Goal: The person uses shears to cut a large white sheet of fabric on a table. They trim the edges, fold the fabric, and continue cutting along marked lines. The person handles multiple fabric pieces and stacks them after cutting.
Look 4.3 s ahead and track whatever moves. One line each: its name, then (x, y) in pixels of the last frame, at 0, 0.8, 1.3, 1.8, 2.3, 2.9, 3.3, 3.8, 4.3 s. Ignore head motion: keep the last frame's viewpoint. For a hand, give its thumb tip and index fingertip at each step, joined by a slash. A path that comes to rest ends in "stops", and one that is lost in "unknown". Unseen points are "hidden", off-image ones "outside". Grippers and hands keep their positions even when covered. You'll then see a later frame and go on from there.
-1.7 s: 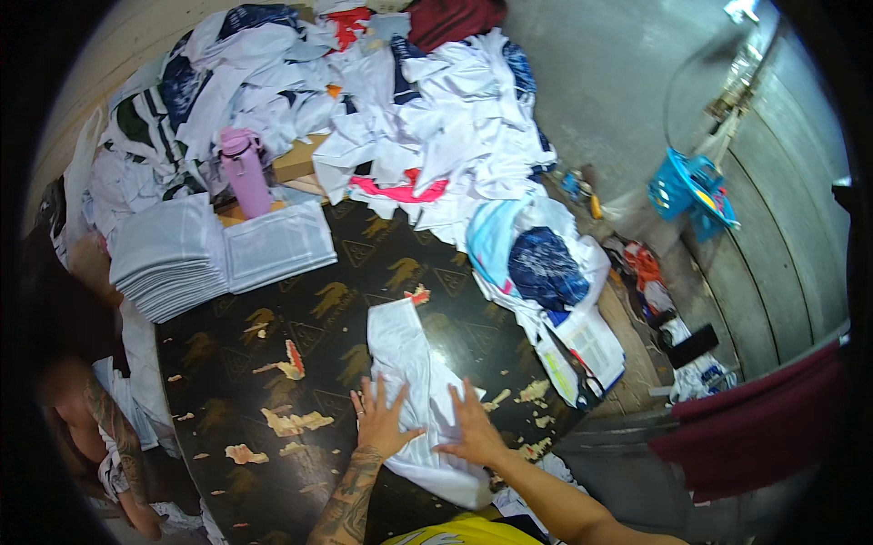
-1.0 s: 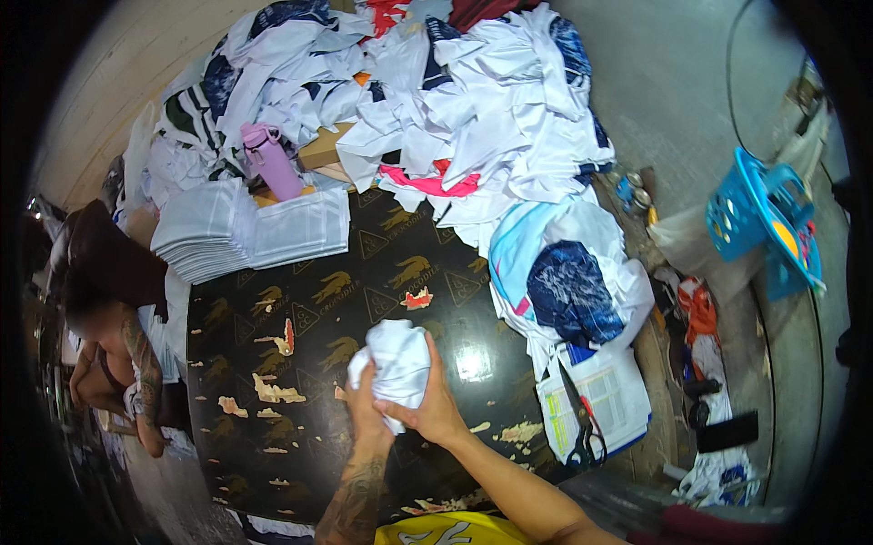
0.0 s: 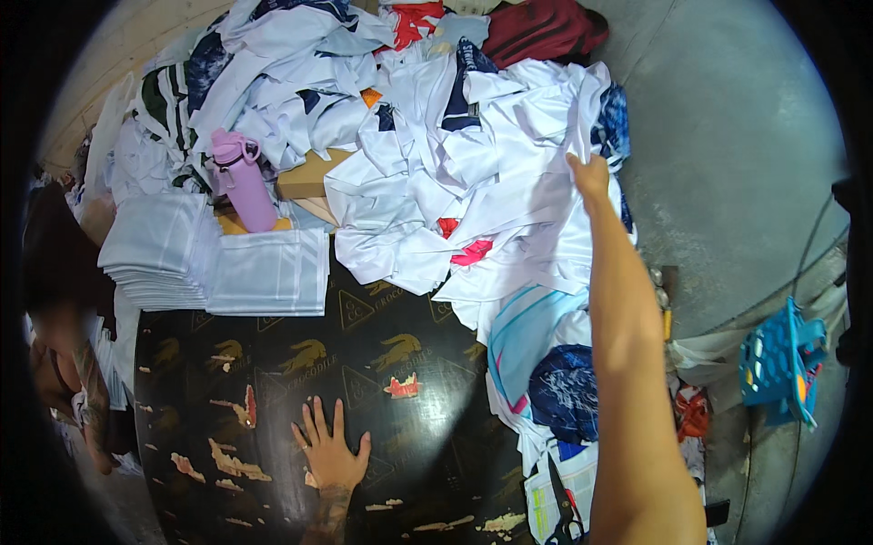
white fabric with navy PHANTOM jersey print: (589, 129) hidden (266, 517) (278, 495) (279, 436) (296, 439) (297, 447) (289, 465) (309, 466)
white fabric with navy RESPECT 11 jersey print: hidden hidden outside outside (226, 544) outside outside outside outside
large green-handled shears: (565, 507) (565, 507) (565, 507) (565, 507) (563, 504) (561, 501) (558, 497) outside outside
right hand: (557, 154)/(576, 157) outside (525, 498)/(506, 475) outside (425, 431)/(434, 389) (569, 520)/(586, 496) (551, 520)/(567, 509) outside outside

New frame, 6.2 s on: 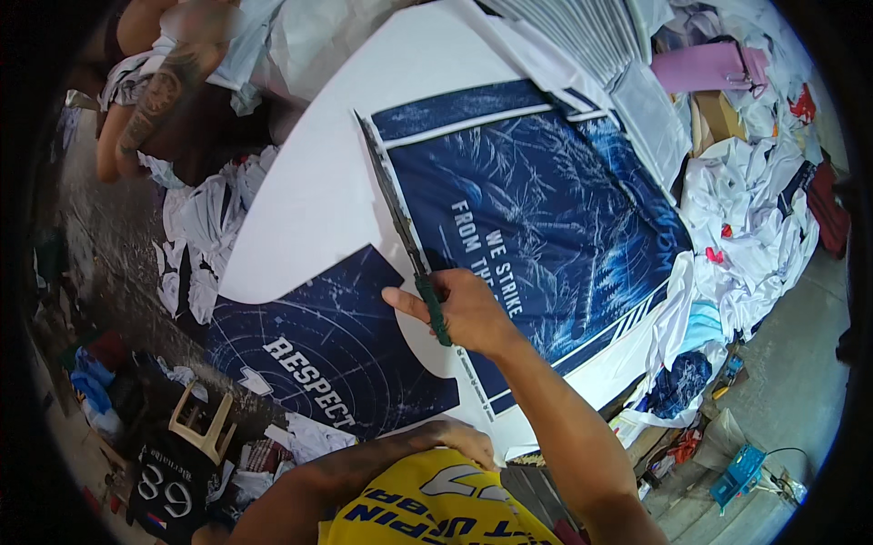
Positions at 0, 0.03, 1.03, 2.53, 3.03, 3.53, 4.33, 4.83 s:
white fabric with navy PHANTOM jersey print: (525, 225) (526, 224) (541, 275) (557, 314) (554, 317) (552, 322) (556, 327) (521, 294)
white fabric with navy RESPECT 11 jersey print: (327, 354) (327, 357) (285, 398) (415, 453) (418, 454) (419, 458) (429, 459) (341, 409)
large green-handled shears: (413, 252) (415, 251) (591, 393) (442, 455) (435, 449) (445, 451) (472, 451) (458, 504)
left hand: (492, 465)/(478, 462) (487, 458)/(476, 453) (264, 323)/(252, 318) (463, 426)/(474, 432) (464, 424)/(475, 432) (463, 426)/(475, 433) (461, 426)/(473, 434) (382, 355)/(387, 342)
right hand: (389, 305)/(428, 323) (386, 298)/(428, 318) (574, 402)/(576, 406) (413, 428)/(396, 424) (409, 421)/(389, 420) (416, 423)/(393, 431) (447, 425)/(421, 431) (443, 487)/(420, 489)

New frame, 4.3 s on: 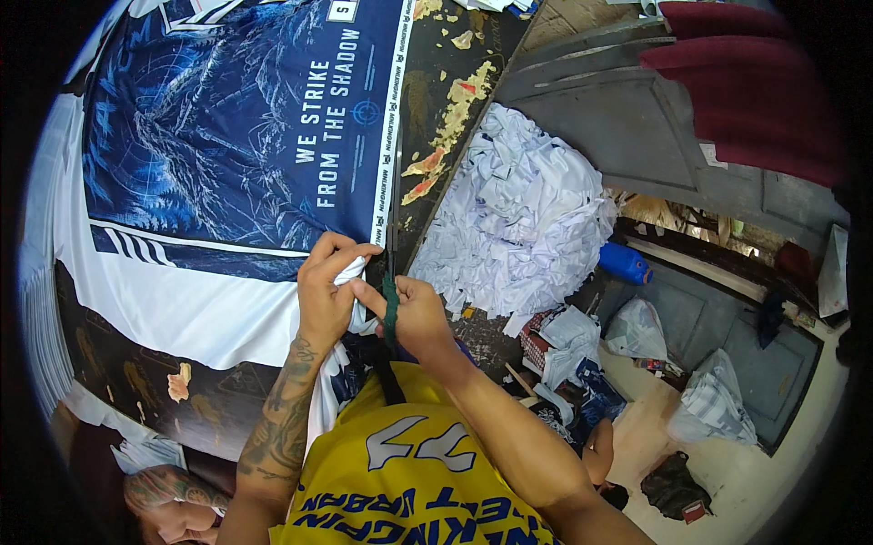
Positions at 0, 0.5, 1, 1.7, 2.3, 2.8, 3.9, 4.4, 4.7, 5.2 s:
white fabric with navy PHANTOM jersey print: (218, 157) (231, 175) (210, 171) (283, 78) hidden hidden hidden hidden hidden hidden
white fabric with navy RESPECT 11 jersey print: (341, 375) (340, 397) (344, 352) (441, 176) outside (300, 265) (229, 217) (242, 214) (314, 296) (232, 226)
large green-handled shears: (390, 262) (541, 242) outside outside stops
left hand: (358, 269)/(375, 247) (300, 337)/(288, 331) (258, 276)/(223, 279) (411, 204)/(373, 180) outside (266, 402)/(246, 425) (180, 405)/(175, 411) (364, 404)/(353, 386) (364, 508)/(351, 520) (143, 387)/(149, 392)
right hand: (358, 285)/(378, 307) (515, 249)/(511, 279) (496, 27)/(503, 15) (395, 103)/(346, 92) (404, 398)/(361, 403) (495, 64)/(488, 32) (330, 23)/(336, 6) (494, 137)/(486, 127) (586, 75)/(577, 54) outside

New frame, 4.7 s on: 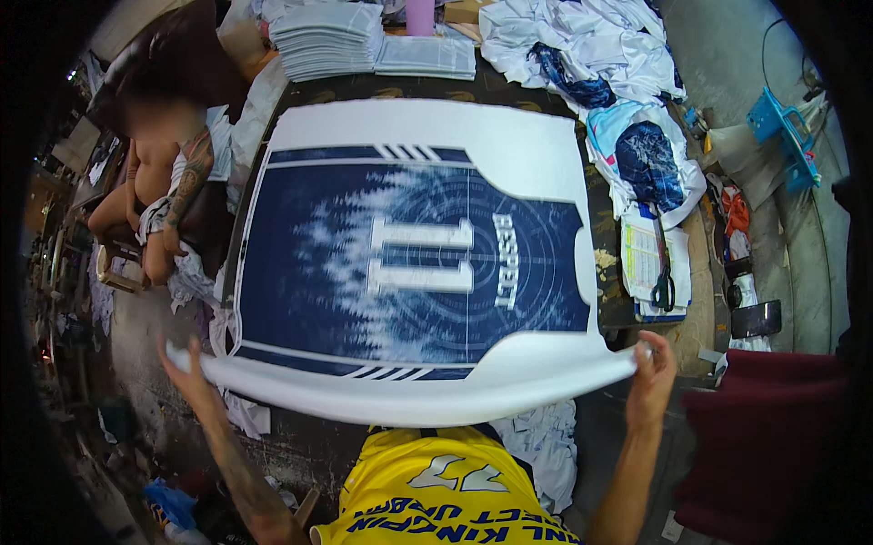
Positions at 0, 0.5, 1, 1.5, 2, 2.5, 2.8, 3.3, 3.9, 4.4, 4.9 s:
white fabric with navy PHANTOM jersey print: (576, 75) (576, 75) (576, 75) (576, 75) (576, 75) (576, 75) (576, 75) (576, 75) (567, 60) outside (430, 119)
white fabric with navy RESPECT 11 jersey print: (416, 259) (425, 211) (424, 216) (417, 208) (419, 204) (418, 219) (391, 209) (414, 204) (445, 207) stops
left hand: (195, 339)/(177, 327) (283, 149)/(275, 155) (299, 125)/(289, 129) (277, 191)/(259, 173) (499, 236)/(503, 203) (295, 261)/(283, 254) (268, 237)/(262, 230) (294, 143)/(290, 133) (293, 191)/(291, 181) unknown
right hand: (631, 348)/(638, 336) (608, 167)/(608, 184) (583, 152)/(586, 166) (584, 243)/(590, 244) (565, 294)/(570, 308) (584, 277)/(592, 278) (518, 229)/(517, 210) (536, 195)/(540, 190) (593, 42)/(594, 33) unknown

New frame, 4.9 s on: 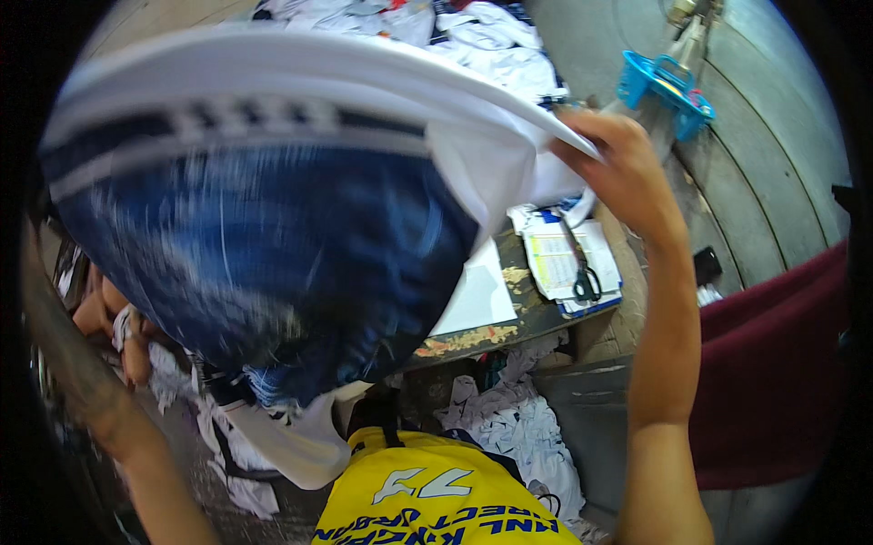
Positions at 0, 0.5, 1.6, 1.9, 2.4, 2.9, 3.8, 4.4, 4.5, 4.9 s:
white fabric with navy PHANTOM jersey print: (280, 225) (367, 379) (322, 302) (322, 316) (325, 317) (361, 334) (358, 306) (350, 279) (352, 280) (359, 282)
left hand: (37, 230)/(41, 210) (165, 391)/(158, 380) (196, 313)/(190, 317) (217, 406)/(211, 406) (208, 403)/(198, 397) (295, 414)/(308, 406) (228, 254)/(220, 255) (256, 237)/(245, 227) (301, 265)/(291, 248) (429, 255)/(434, 237)
right hand: (550, 160)/(552, 149) (584, 308)/(580, 299) (488, 230)/(493, 220) (518, 352)/(514, 326) (518, 353)/(515, 330) (484, 377)/(493, 366) (488, 209)/(497, 222) (482, 204)/(491, 204) (494, 246)/(502, 248) (510, 325)/(520, 337)

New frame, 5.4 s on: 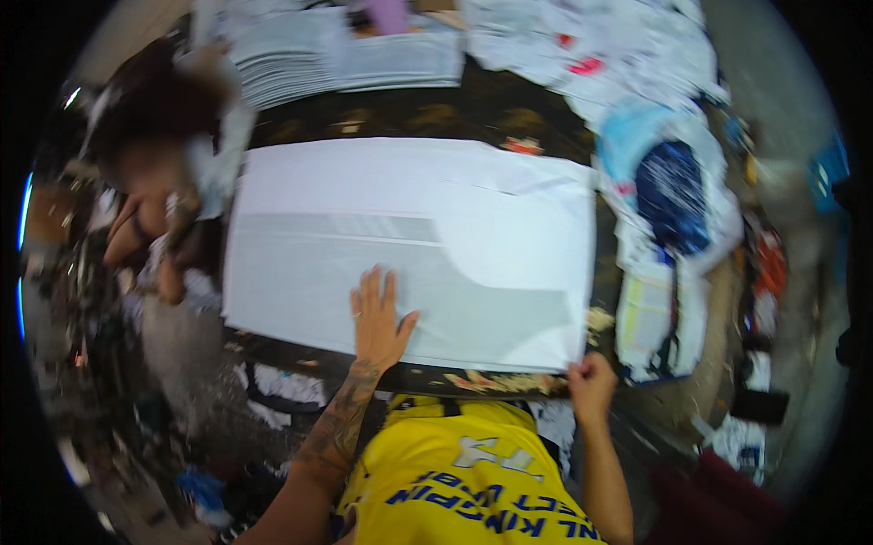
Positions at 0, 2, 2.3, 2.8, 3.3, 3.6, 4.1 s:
white fabric with navy PHANTOM jersey print: (409, 266) (452, 270) (470, 262) (466, 267) (466, 267) (475, 275) (477, 282)
large green-handled shears: (672, 334) (672, 334) (672, 334) (668, 323) (556, 472) (521, 413) (512, 404)
left hand: (407, 312)/(384, 276) (545, 241)/(553, 237) (565, 243)/(584, 228) (522, 348)/(526, 336) (509, 371)/(508, 364) (506, 367)/(506, 361) (492, 363)/(497, 358)
right hand: (573, 362)/(582, 369) (555, 380)/(558, 389) (562, 372)/(568, 377) (653, 357)/(670, 346) (526, 479)/(542, 488) (482, 446)/(498, 441) (466, 434)/(473, 446)

